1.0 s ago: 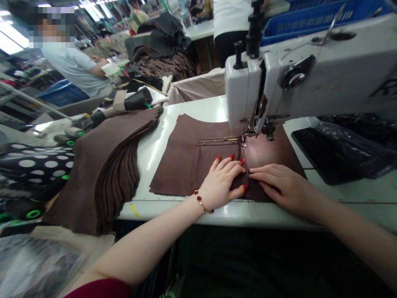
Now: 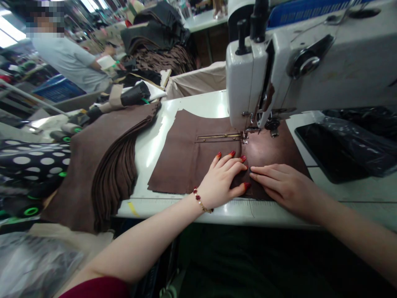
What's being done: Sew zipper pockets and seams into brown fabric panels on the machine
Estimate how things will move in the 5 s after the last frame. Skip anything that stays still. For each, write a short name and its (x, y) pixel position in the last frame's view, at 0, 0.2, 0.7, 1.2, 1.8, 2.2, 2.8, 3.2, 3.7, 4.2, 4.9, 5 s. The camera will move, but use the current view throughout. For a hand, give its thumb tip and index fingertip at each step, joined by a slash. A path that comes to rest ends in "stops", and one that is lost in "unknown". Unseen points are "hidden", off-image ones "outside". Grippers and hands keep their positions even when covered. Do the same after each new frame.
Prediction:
brown fabric panel with zipper: (221, 151) (222, 150) (221, 151) (220, 152) (220, 143) (219, 134) (220, 132) stops
left hand: (247, 186)/(247, 172) (247, 186)/(247, 173) (246, 186)/(247, 173) (247, 187)/(248, 173) (248, 175)/(247, 162) (246, 163)/(245, 152) (237, 164)/(245, 156) (237, 162)/(245, 154) (238, 160)/(248, 156) (242, 158)/(247, 154) (234, 155)/(245, 152) (234, 156)/(246, 154)
right hand: (263, 186)/(250, 176) (265, 185)/(251, 176) (267, 188)/(251, 179) (258, 170)/(247, 157) (256, 160)/(249, 148) (255, 148)/(248, 141) (261, 158)/(247, 156) (262, 157)/(247, 154) (262, 155)/(246, 151) (261, 154)/(246, 150) (263, 155)/(249, 150) (264, 155)/(250, 150)

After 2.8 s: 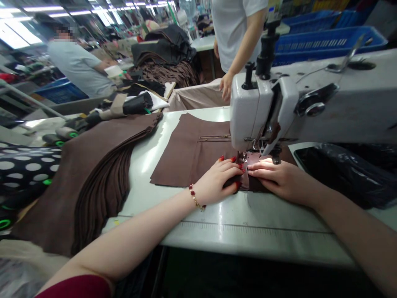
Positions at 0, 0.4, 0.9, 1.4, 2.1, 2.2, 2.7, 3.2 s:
left hand: (237, 185)/(245, 176) (238, 183)/(245, 175) (238, 180)/(249, 177) (242, 179)/(247, 174) (234, 175)/(246, 172) (234, 176)/(246, 175) (234, 183)/(245, 181) (231, 185)/(244, 185)

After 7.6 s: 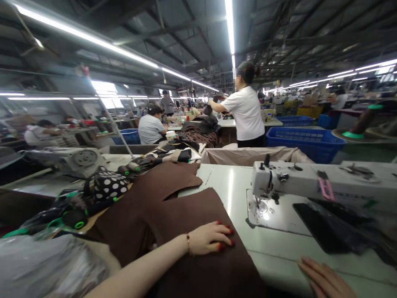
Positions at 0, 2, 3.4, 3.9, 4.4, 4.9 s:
plain brown fabric panel: (198, 236) (245, 238) (233, 218) stops
brown and beige zipper pocket piece: hidden outside (226, 231) stops
left hand: (224, 249)/(233, 238) outside (254, 213)/(251, 213) (252, 213)/(249, 213) (252, 213)/(248, 213) (253, 228)/(262, 226)

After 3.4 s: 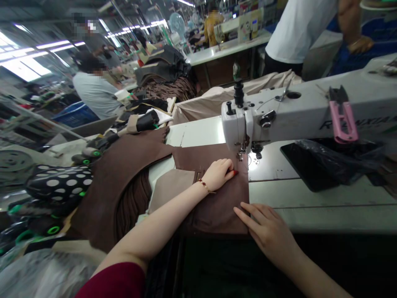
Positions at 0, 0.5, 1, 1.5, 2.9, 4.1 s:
plain brown fabric panel: (208, 186) (208, 186) (209, 184) (206, 184) (209, 161) (209, 185)
brown and beige zipper pocket piece: (202, 201) (201, 203) (202, 202) (200, 201) (232, 186) (202, 199)
left hand: (234, 171)/(231, 172) (232, 171)/(228, 172) (232, 171)/(228, 172) (232, 188)/(242, 183) (228, 179)/(239, 173) (231, 182)/(242, 177)
right hand: (251, 222)/(235, 209) (249, 220)/(234, 208) (249, 220)/(234, 207) (250, 221)/(234, 208) (261, 196)/(254, 181) (255, 172)/(250, 167)

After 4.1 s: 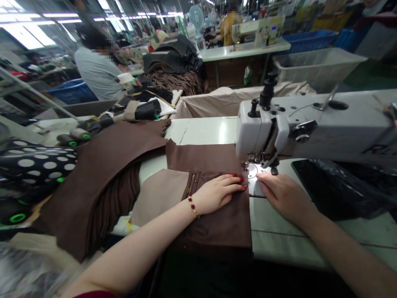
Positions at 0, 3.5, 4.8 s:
plain brown fabric panel: (208, 195) (202, 219) hidden
left hand: (234, 195)/(246, 189) (226, 239)/(237, 226) unknown
right hand: (262, 186)/(256, 180) (267, 270)/(257, 252) unknown

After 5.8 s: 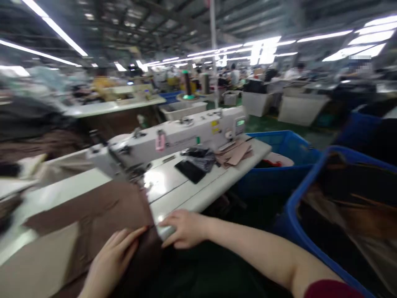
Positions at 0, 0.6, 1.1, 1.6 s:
plain brown fabric panel: (84, 240) (94, 246) (100, 236) (101, 232)
brown and beige zipper pocket piece: (81, 244) (84, 244) (91, 237) (90, 234)
left hand: (144, 236)/(153, 226) (138, 244)/(147, 233) (102, 251)/(111, 228) (134, 226)/(145, 209)
right hand: (173, 242)/(163, 246) (172, 232)/(154, 237) (162, 237)/(144, 234) (163, 238)/(145, 236)

